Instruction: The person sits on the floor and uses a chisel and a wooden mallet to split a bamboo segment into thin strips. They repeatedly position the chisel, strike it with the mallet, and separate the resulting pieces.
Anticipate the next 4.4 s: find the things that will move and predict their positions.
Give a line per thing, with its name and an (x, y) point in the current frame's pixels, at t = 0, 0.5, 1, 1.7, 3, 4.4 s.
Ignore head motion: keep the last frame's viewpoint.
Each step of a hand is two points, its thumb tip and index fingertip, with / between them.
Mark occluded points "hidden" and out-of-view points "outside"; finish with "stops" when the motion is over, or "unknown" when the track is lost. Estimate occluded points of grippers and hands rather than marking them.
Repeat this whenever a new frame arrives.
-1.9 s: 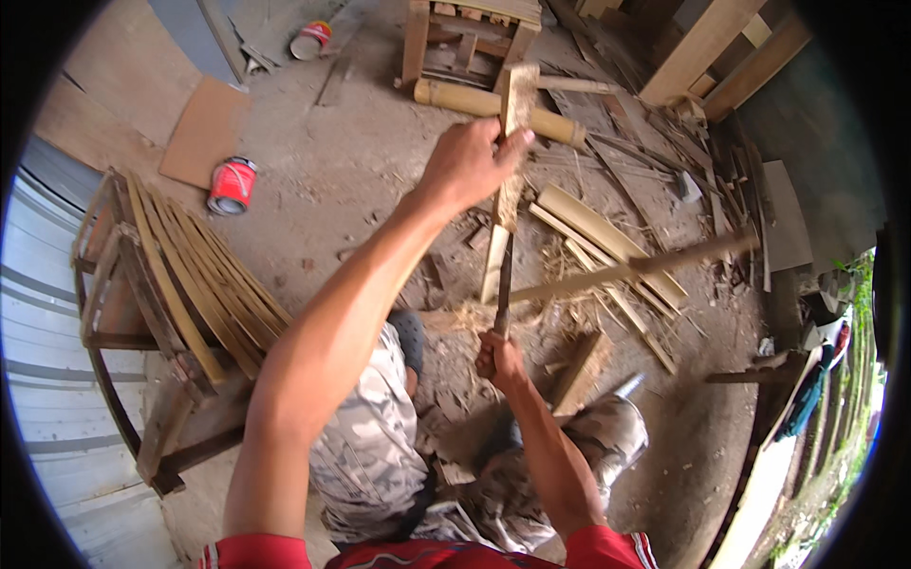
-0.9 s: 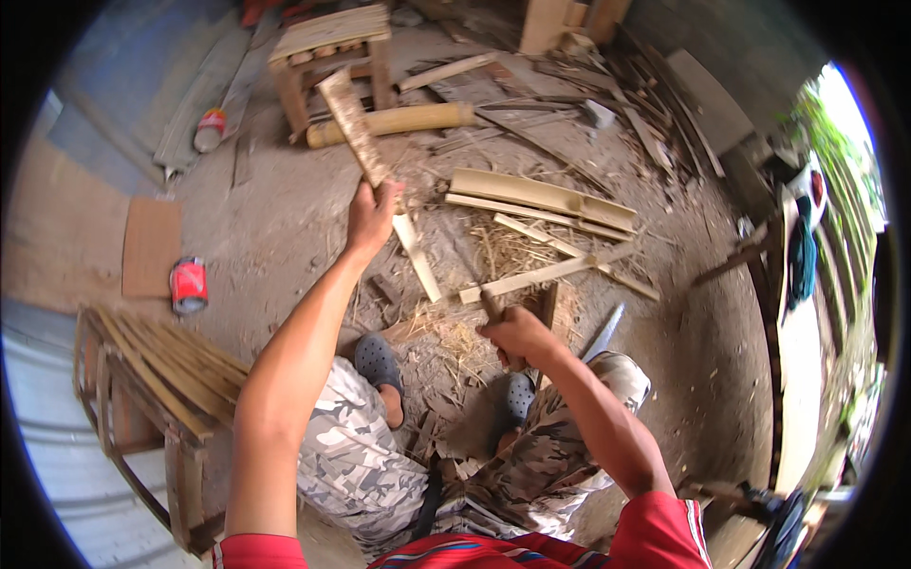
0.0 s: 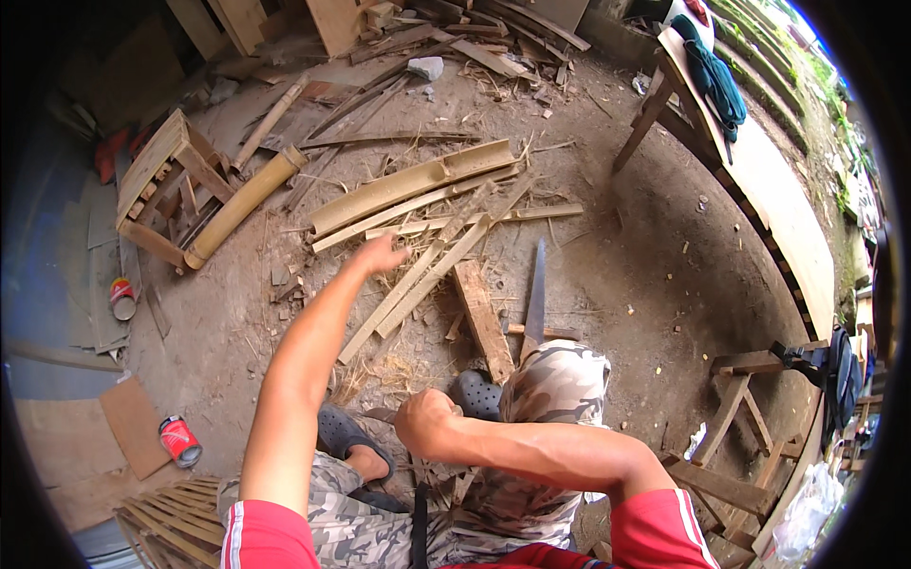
machete with wooden handle: (382, 415) (411, 432) (404, 428) (400, 434) (382, 438) (385, 418)
narrow bamboo strip: (444, 265) (454, 260) (453, 255) (420, 234) (366, 235) (401, 230)
narrow bamboo strip: (477, 219) (477, 219) (477, 219) (477, 219) (477, 219) (450, 236)
narrow bamboo strip: (410, 279) (420, 265) (432, 259) (412, 238) (357, 258) (404, 234)
narrow bamboo strip: (416, 203) (416, 203) (416, 203) (416, 203) (416, 203) (405, 224)
left hand: (412, 250)/(393, 234) (411, 302)/(386, 289) (424, 296)/(407, 282) (372, 260)/(383, 234) (300, 299)/(295, 277) (379, 258)/(377, 250)
right hand: (421, 437)/(421, 427) (449, 459)/(454, 450) (442, 451)/(448, 445) (440, 456)/(446, 449) (432, 458)/(438, 448) (432, 440)/(434, 427)

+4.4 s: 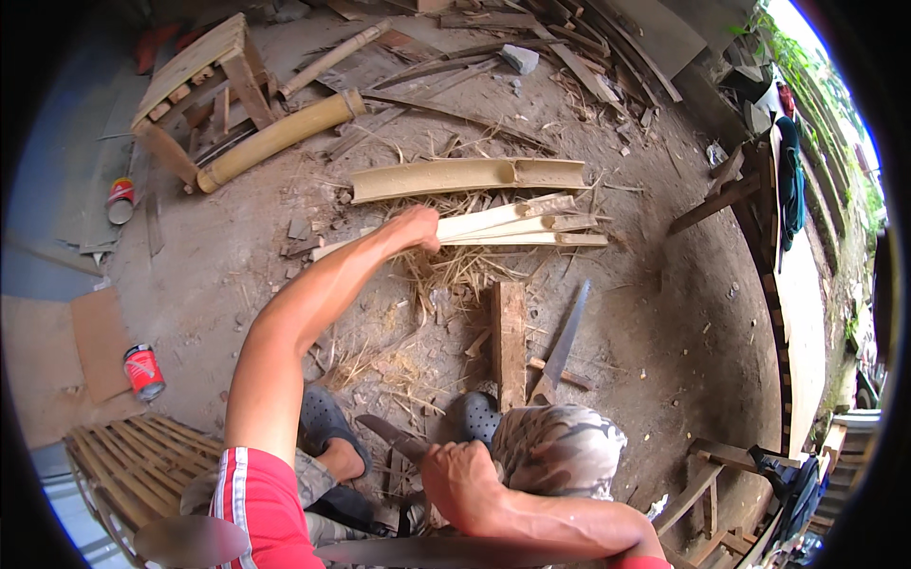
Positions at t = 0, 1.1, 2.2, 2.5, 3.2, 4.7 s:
machete with wooden handle: (396, 437) (402, 433) (464, 390) (455, 391) (436, 407) (405, 266)
wide half-split bamboo section: (467, 175) (467, 175) (468, 176) (463, 180) (396, 180) (225, 278)
narrow bamboo strip: (458, 225) (305, 282) (323, 294) stops
left hand: (424, 247)/(422, 236) (337, 330)/(328, 342) (385, 216)/(390, 196) (386, 210)/(383, 197) (324, 178)/(284, 167) (123, 233)/(113, 215)
right hand: (442, 473)/(446, 459) (464, 448)/(466, 439) (535, 445)/(547, 440) (529, 445)/(539, 442) (488, 440)/(498, 428) (432, 365)/(465, 356)

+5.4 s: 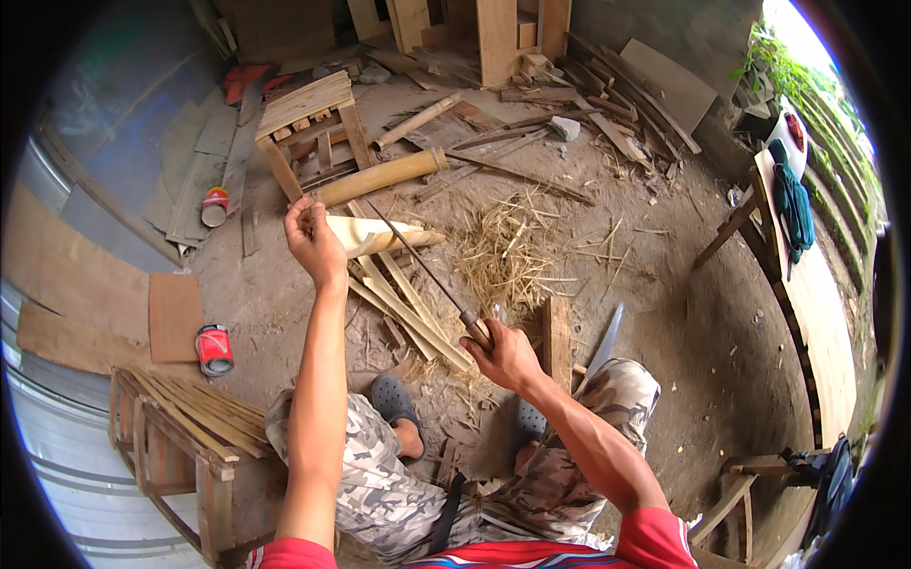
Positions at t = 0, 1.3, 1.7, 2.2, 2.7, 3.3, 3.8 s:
machete with wooden handle: (431, 276) (433, 273) (463, 290) (454, 291) (440, 288) (416, 280) (456, 281)
wide half-split bamboo section: (373, 235) (372, 253) (356, 249) (355, 249) (358, 253) (359, 252) (365, 246)
left hand: (314, 204)/(307, 199) (315, 239)/(318, 228) (288, 232)/(288, 223) (280, 234)/(283, 226) (286, 236)/(288, 228) (288, 236)/(290, 228) (297, 228)/(294, 218)
right hand: (462, 342)/(490, 342) (468, 328)/(480, 326) (505, 338)/(516, 336) (502, 339)/(511, 334) (482, 332)/(492, 331) (463, 328)/(474, 327) (475, 327)/(486, 329)

